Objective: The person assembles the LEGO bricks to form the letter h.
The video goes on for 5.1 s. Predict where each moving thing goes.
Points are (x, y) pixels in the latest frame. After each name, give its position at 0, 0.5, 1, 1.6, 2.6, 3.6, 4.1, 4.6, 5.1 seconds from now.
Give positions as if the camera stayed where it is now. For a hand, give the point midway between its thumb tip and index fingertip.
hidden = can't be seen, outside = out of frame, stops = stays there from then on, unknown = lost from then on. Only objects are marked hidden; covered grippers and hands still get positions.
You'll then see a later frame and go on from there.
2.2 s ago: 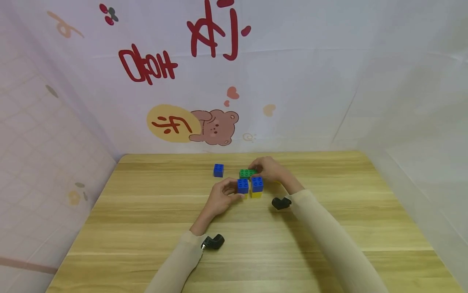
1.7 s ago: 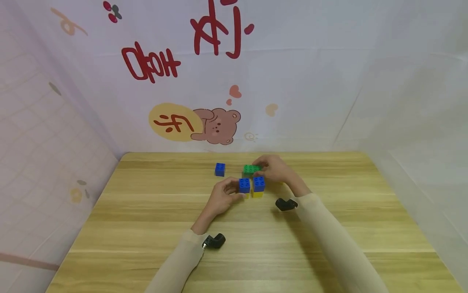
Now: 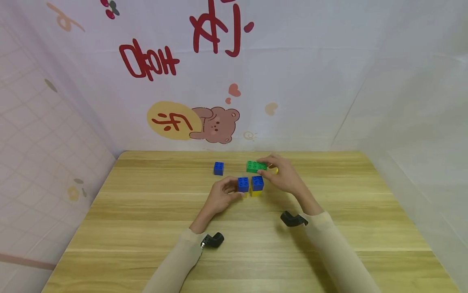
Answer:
green flat LEGO brick: (257, 167) (254, 172) (252, 175) (251, 178) stops
right hand: (257, 168) (254, 173) (252, 176) (251, 178) stops

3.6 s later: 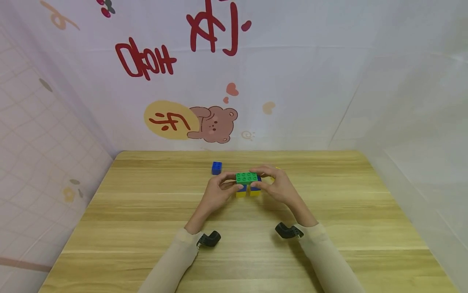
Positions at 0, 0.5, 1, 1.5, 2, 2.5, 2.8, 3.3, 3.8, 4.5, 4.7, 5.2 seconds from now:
right hand: (251, 179) (250, 179) (250, 180) (250, 181) (251, 180) (262, 173) (269, 169) (275, 170) (277, 173) (276, 174) (276, 173) (273, 172)

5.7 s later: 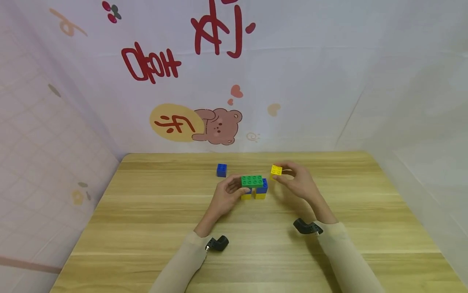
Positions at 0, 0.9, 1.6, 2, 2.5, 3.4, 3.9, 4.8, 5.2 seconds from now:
yellow square LEGO brick: (276, 172) (267, 166) (255, 171) (250, 173) (247, 177) stops
left hand: (248, 185) (247, 184) (247, 184) (247, 185) (246, 186) (245, 187) (246, 187) (232, 178) (225, 171)
right hand: (275, 173) (265, 166) (252, 171) (247, 173) (244, 175) (244, 176) (248, 181) stops

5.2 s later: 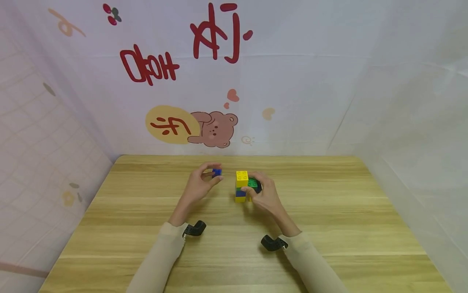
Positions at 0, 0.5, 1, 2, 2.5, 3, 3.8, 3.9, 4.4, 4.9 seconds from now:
blue square LEGO brick: (217, 173) (217, 173) (217, 172) (218, 172) (220, 174) (222, 172) (227, 167) (228, 167) (232, 164) (239, 165)
left hand: (221, 172) (217, 169) (217, 170) (219, 173) (221, 173) (223, 172) (228, 167) (229, 167) (233, 163) (240, 164)

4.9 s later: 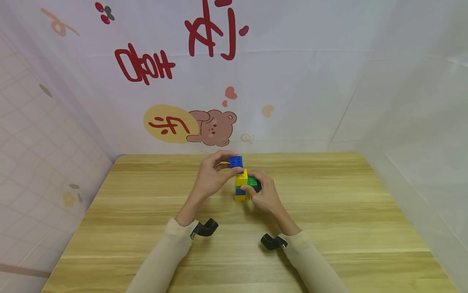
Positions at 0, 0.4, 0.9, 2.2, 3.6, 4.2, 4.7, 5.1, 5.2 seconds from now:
left hand: (238, 163) (242, 165) (244, 166) (243, 170) (238, 182) stops
right hand: (241, 182) (241, 181) (241, 182) (241, 183) (251, 183) stops

